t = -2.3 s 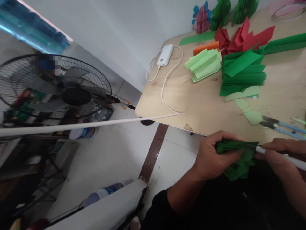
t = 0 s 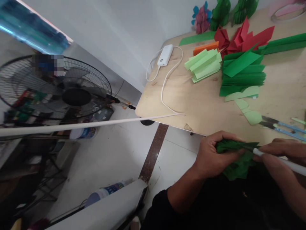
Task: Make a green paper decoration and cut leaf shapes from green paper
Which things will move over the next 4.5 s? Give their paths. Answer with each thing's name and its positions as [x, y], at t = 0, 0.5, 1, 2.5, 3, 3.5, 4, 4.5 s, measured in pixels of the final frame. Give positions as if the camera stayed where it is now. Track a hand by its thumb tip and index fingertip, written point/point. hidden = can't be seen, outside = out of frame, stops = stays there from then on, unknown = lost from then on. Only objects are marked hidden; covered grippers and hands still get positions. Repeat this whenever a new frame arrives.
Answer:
left hand: [256, 154]/[244, 144] [253, 155]/[244, 144] [252, 156]/[244, 144] [253, 152]/[243, 142] [255, 153]/[243, 144] [252, 151]/[237, 141] [255, 153]/[241, 143] [253, 153]/[241, 143]

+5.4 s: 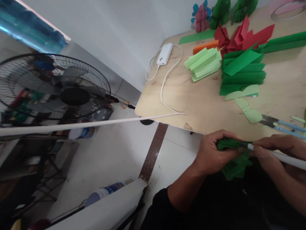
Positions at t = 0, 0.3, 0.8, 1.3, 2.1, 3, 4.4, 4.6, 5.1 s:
white craft knife: [276, 155] [279, 154] [276, 154] [276, 154] [278, 156] [284, 164] [297, 161] [289, 171] [286, 171]
left hand: [253, 152]/[244, 144] [252, 150]/[242, 142] [253, 150]/[242, 142] [251, 151]/[238, 142] [246, 149]/[237, 142] [243, 149]/[231, 140] [236, 141]/[223, 133] [237, 141]/[224, 133] [241, 144]/[228, 135]
right hand: [257, 150]/[258, 147] [260, 150]/[262, 145] [256, 149]/[257, 146] [258, 149]/[260, 146] [262, 150]/[262, 147] [263, 154]/[262, 151] [271, 149]/[259, 140] [257, 150]/[252, 138] [251, 151]/[251, 138]

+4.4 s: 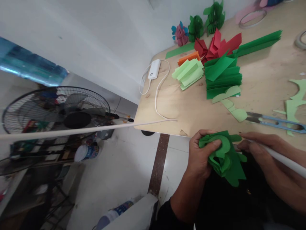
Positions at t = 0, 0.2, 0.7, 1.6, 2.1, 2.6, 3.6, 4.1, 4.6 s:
folded dark green paper cutout: [225, 156] [225, 155] [227, 155] [230, 154] [233, 156] [236, 160] stops
white craft knife: [274, 154] [270, 164] [269, 165] [271, 157] [273, 157] [274, 161] [276, 161] [276, 157] [276, 153]
left hand: [223, 142]/[212, 135] [223, 141]/[213, 135] [226, 144]/[217, 136] [231, 147]/[221, 133] [234, 150]/[223, 133] [238, 149]/[230, 142] [237, 150]/[224, 141] [236, 148]/[226, 144] [233, 147]/[222, 142]
right hand: [252, 145]/[242, 138] [240, 148]/[237, 136] [236, 149]/[238, 136] [236, 146]/[241, 135] [238, 147]/[242, 136] [238, 148]/[242, 139] [240, 150]/[244, 139] unknown

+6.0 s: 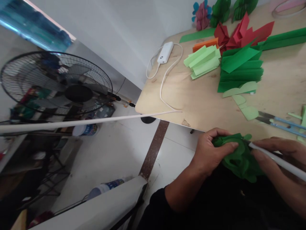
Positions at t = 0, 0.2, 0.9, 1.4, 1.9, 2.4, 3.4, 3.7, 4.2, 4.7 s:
white craft knife: [276, 159] [275, 161] [274, 160] [275, 157] [276, 158] [279, 160] [282, 168] [282, 169] [284, 173] [284, 176]
left hand: [245, 144]/[232, 138] [243, 144]/[233, 139] [243, 146]/[234, 141] [241, 149]/[234, 142] [243, 148]/[234, 142] [245, 148]/[233, 141] [241, 146]/[231, 140] [240, 145]/[230, 139] [239, 145]/[229, 137] [237, 145]/[227, 137]
right hand: [254, 153]/[255, 145] [251, 152]/[250, 145] [252, 151]/[250, 147] [255, 151]/[254, 145] [257, 151]/[255, 146] [257, 152]/[256, 147] [254, 153]/[254, 149] [256, 152]/[253, 150] [255, 152]/[250, 153] [254, 155]/[250, 153]

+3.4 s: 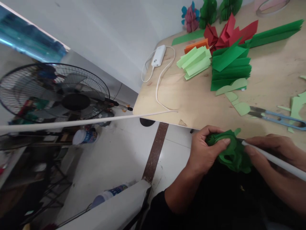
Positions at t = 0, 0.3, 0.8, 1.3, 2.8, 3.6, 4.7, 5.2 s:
white craft knife: [273, 158] [272, 160] [273, 163] [274, 166] [273, 169] [271, 170] [274, 156] [276, 157]
left hand: [234, 140]/[225, 135] [233, 140]/[224, 135] [232, 140]/[223, 133] [230, 140]/[221, 133] [229, 137]/[219, 132] [228, 137]/[218, 131] [226, 138]/[215, 133] [228, 137]/[215, 133]
right hand: [246, 147]/[246, 143] [248, 146]/[245, 144] [246, 145]/[242, 147] [245, 148]/[242, 147] [245, 151]/[242, 150] [243, 152]/[239, 149] [246, 148]/[242, 148] [245, 148]/[244, 146]

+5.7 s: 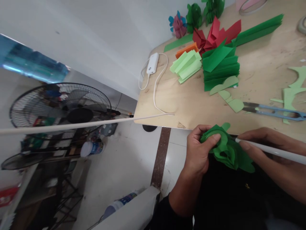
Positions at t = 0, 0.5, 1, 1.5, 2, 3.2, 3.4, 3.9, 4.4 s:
white craft knife: [270, 149] [269, 152] [267, 154] [265, 153] [264, 151] [272, 144] [274, 148] [272, 146] [268, 152]
right hand: [241, 145]/[240, 142] [241, 143]/[238, 142] [241, 144]/[237, 144] [240, 145]/[237, 145] [237, 146]/[236, 146] [258, 142]/[251, 135] [250, 140]/[242, 132] [259, 141]/[246, 131] [240, 146]/[239, 133]

